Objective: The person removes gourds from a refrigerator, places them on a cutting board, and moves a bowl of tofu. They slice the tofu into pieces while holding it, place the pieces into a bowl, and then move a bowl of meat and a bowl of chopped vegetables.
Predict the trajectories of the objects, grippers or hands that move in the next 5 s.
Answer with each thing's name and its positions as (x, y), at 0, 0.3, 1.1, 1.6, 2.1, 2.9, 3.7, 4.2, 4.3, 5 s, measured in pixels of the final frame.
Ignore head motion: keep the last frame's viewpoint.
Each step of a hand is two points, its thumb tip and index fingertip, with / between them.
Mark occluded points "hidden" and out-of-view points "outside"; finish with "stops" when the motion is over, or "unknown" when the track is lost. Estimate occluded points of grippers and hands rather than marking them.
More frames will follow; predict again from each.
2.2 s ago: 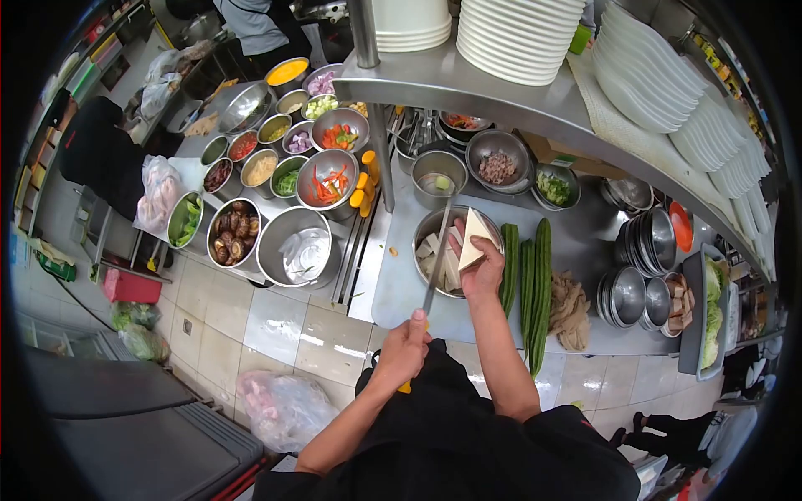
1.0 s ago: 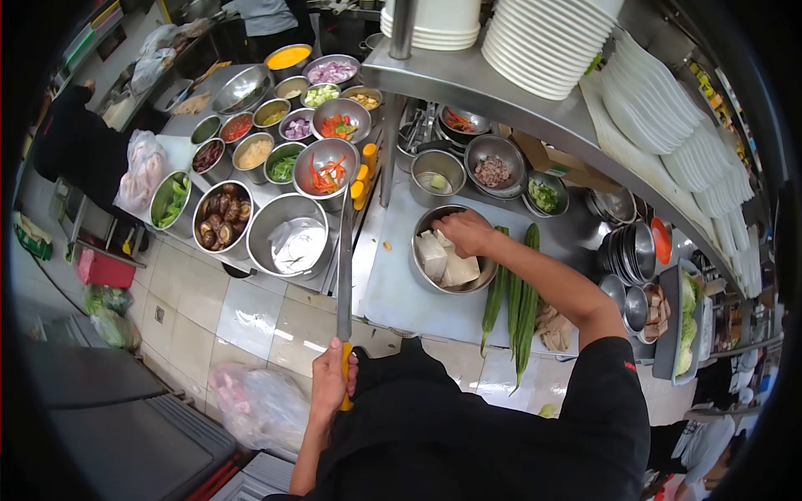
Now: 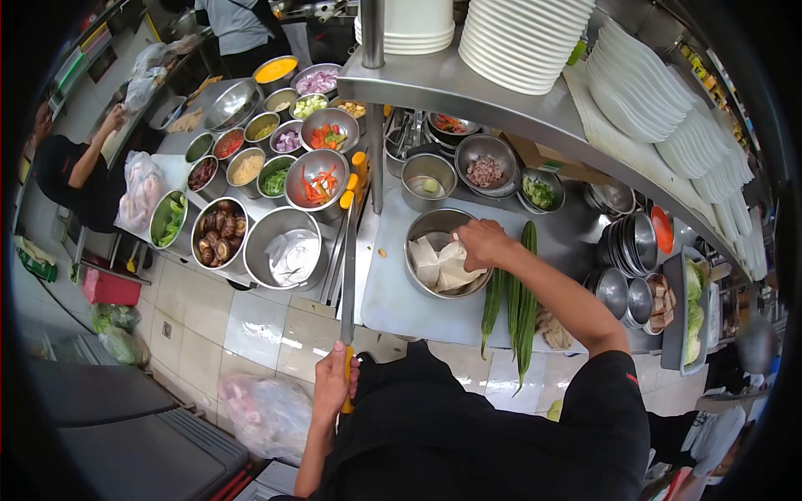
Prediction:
long knife with yellow handle: (347, 311) (356, 309) (416, 300) (421, 306) (418, 306) (419, 305) (449, 317) (449, 325) (449, 331) (331, 368)
white tofu block: (456, 266) (451, 256) (455, 251) (454, 243) (451, 245) (456, 256) (479, 245) (479, 240) (479, 242) (469, 246)
left hand: (336, 338)/(355, 364) (341, 333)/(358, 360) (384, 349)/(382, 370) (390, 356)/(381, 368) (393, 350)/(384, 364) (400, 331)/(393, 348) (427, 322)/(419, 356) (422, 329)/(423, 364) (419, 336)/(421, 372) (338, 363)/(333, 378)
right hand: (475, 258)/(463, 241) (460, 265)/(458, 234) (477, 213)/(447, 220) (482, 200)/(447, 215) (481, 198)/(443, 215) (491, 213)/(449, 219) (492, 243)/(476, 225) (487, 237)/(475, 218) (486, 236)/(476, 217) (465, 237)/(468, 217)

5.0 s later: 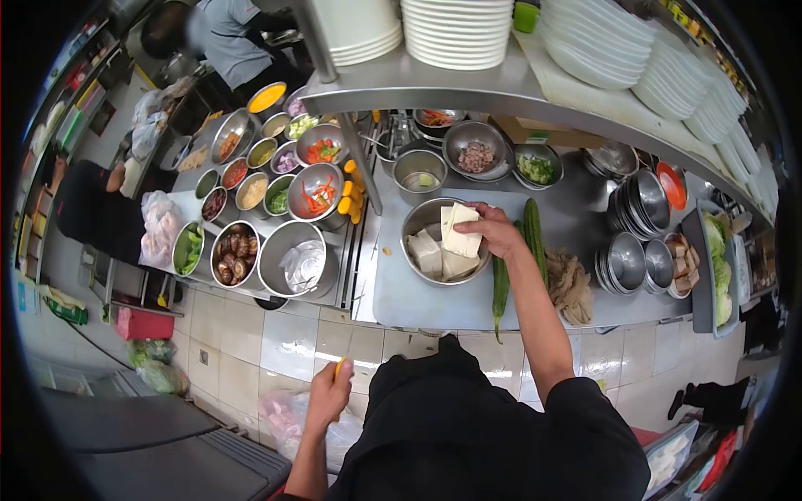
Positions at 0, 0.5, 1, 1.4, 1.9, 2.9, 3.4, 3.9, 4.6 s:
long knife with yellow handle: (341, 363) (375, 271) (382, 260) stops
white tofu block: (461, 230) (457, 240) (468, 310) stops
stacked steel bowls with chopped meat: (475, 152) (475, 152) (475, 152) (475, 152) (476, 156) (521, 220) (366, 326) (278, 326) (184, 295)
steel bowl of chopped green vegetables: (536, 167) (536, 167) (536, 167) (536, 167) (536, 167) (536, 167) (536, 167) (537, 169) (602, 244)
left hand: (349, 358)/(348, 374) (380, 300)/(367, 303) (388, 286)/(371, 288) (394, 284)/(376, 282) (363, 289)/(353, 286) (355, 295)/(359, 290) (337, 312)/(347, 301) (246, 335)/(251, 324) (167, 310)/(175, 305)
right hand: (457, 223)/(460, 204) (457, 236)/(459, 215) (467, 302)/(481, 285) (466, 304)/(493, 285) (496, 171)/(496, 175) (552, 236)/(548, 250) (420, 312)/(422, 313) (548, 182)/(550, 186) (615, 262)/(614, 265)

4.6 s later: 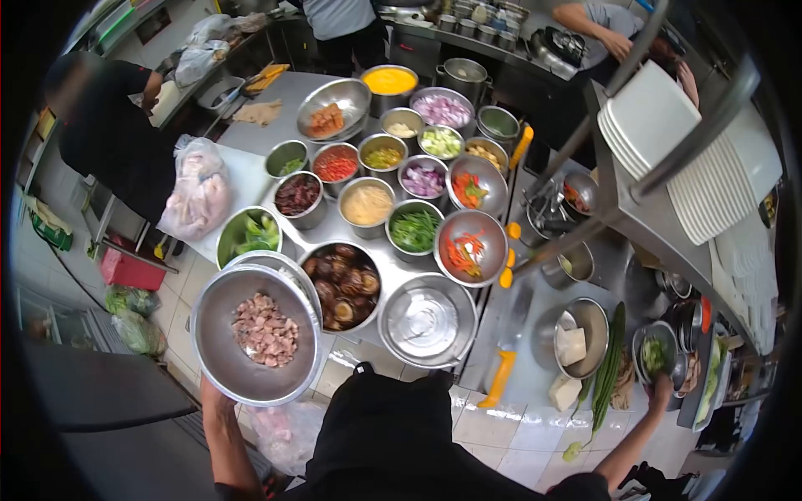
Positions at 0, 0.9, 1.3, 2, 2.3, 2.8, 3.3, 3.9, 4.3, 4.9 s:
stacked steel bowls with chopped meat: (256, 333) (224, 77) (262, 79) (283, 84) stops
steel bowl of chopped green vegetables: (655, 353) (268, 139) (269, 131) stops
slab of browned pork: (326, 120) (326, 120) (326, 120) (316, 120) (323, 120) (360, 141) (556, 420) (626, 291) (595, 283) (595, 284)
bunch of long green gourds: (605, 369) (605, 369) (605, 369) (605, 369) (605, 369) (605, 369) (605, 369) (605, 369) (605, 369) (633, 353)
left hand: (217, 342)/(223, 329) (216, 97)/(226, 96) (255, 94)/(263, 93) (259, 97)/(261, 101) (231, 82)/(235, 81) (217, 95)/(230, 80) (427, 395)/(445, 376) (512, 398)/(520, 382) (543, 389)/(535, 375) (555, 354)/(545, 350)
right hand: (659, 369)/(656, 370) (282, 143)/(287, 148) (278, 136)/(279, 142) (311, 115)/(333, 94) (314, 125)/(339, 104) (347, 159)/(400, 122) (553, 428)/(582, 419) (622, 297)/(645, 292) (599, 288)/(626, 272) (609, 364)/(640, 343)

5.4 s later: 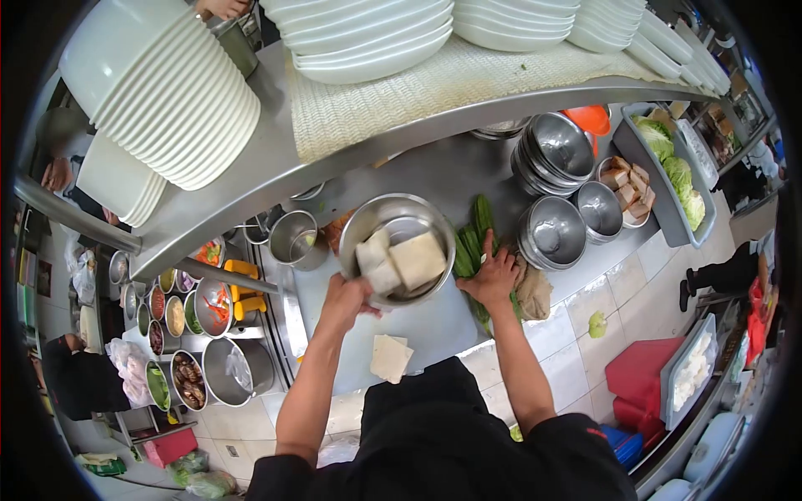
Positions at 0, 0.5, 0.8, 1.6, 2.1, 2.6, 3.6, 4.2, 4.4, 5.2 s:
white tofu block: (391, 358) (391, 358) (391, 358) (387, 359) (388, 363) (385, 357) (390, 353) (398, 351) (397, 353) (371, 376)
steel pot of tofu: (397, 249) (448, 164) (439, 181) stops
bunch of long green gourds: (476, 254) (471, 253) (480, 273) stops
left hand: (369, 278)/(375, 277) (434, 179)/(438, 178) (427, 180)/(420, 192) (382, 372)/(371, 359) (380, 369)/(369, 361) (377, 364)/(377, 363) (381, 350)/(376, 334) (393, 344)/(382, 339) (395, 344)/(387, 339) (366, 373)/(360, 359)
right hand: (463, 282)/(493, 227) (460, 278)/(493, 233) (419, 354)/(380, 312) (413, 354)/(372, 336) (401, 347)/(379, 346) (398, 341)/(363, 341) (409, 347)/(415, 331) (409, 349)/(411, 330) (405, 350)/(408, 329) (454, 183)/(448, 167)

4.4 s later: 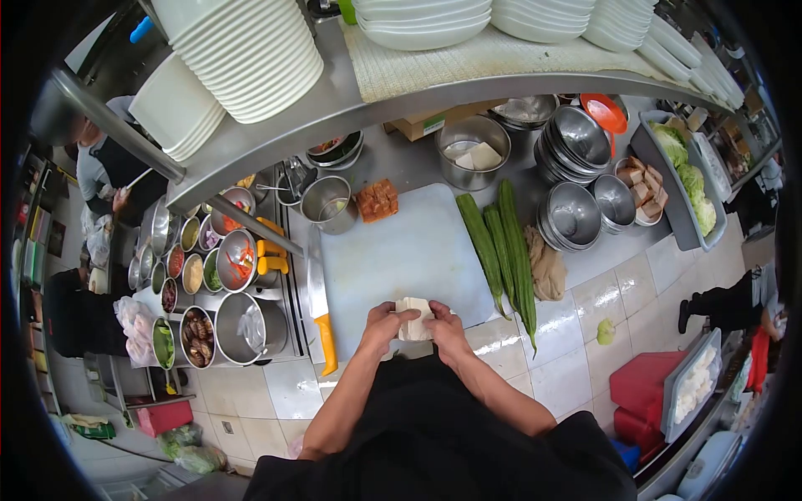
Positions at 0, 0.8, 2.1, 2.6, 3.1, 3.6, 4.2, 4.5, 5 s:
white tofu block: (415, 319) (388, 337) stops
left hand: (414, 308)/(406, 306) (384, 335)/(378, 322) (386, 320)/(382, 311) stops
right hand: (423, 318)/(427, 299) (481, 166)/(475, 151) (473, 166)/(475, 149) (456, 168)/(468, 161) (461, 165)/(464, 167) (463, 167)/(464, 168) (468, 176)/(461, 165) (481, 181)/(474, 160) (480, 180)/(481, 159)

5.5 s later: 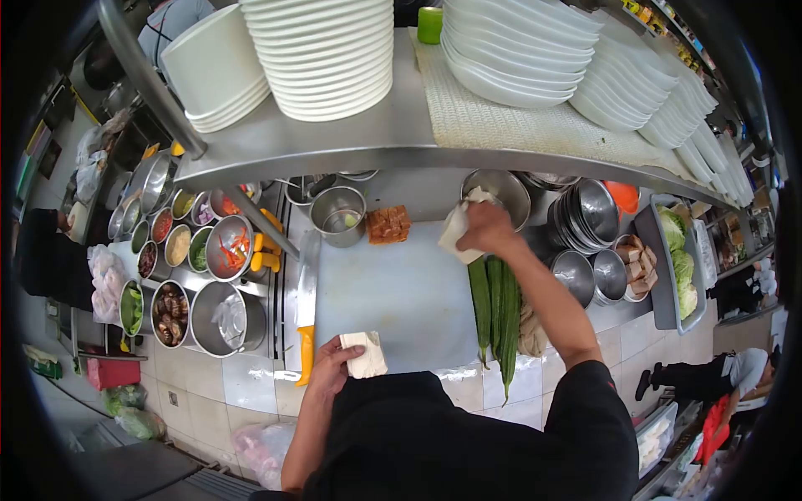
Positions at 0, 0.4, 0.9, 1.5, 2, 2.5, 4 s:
long knife with yellow handle: (306, 313) (306, 313) (306, 313) (304, 309) (323, 368) (346, 367) (357, 354)
white tofu block: (363, 354) (358, 340) (368, 329) (392, 329) (382, 322) (369, 319) (379, 320)
white tofu block: (461, 233) (441, 254) (443, 260) stops
left hand: (360, 346)/(359, 334) (354, 330)/(353, 316) (366, 323)/(363, 306) (313, 338)/(295, 333) (304, 398)/(309, 419) (329, 399)/(318, 412) (334, 383)/(324, 393)
right hand: (466, 245)/(471, 220) (442, 269)/(448, 235) (389, 279)/(352, 299) (392, 332)/(378, 310) (385, 334)/(367, 304) (374, 333)/(355, 300) (391, 325)/(363, 298)

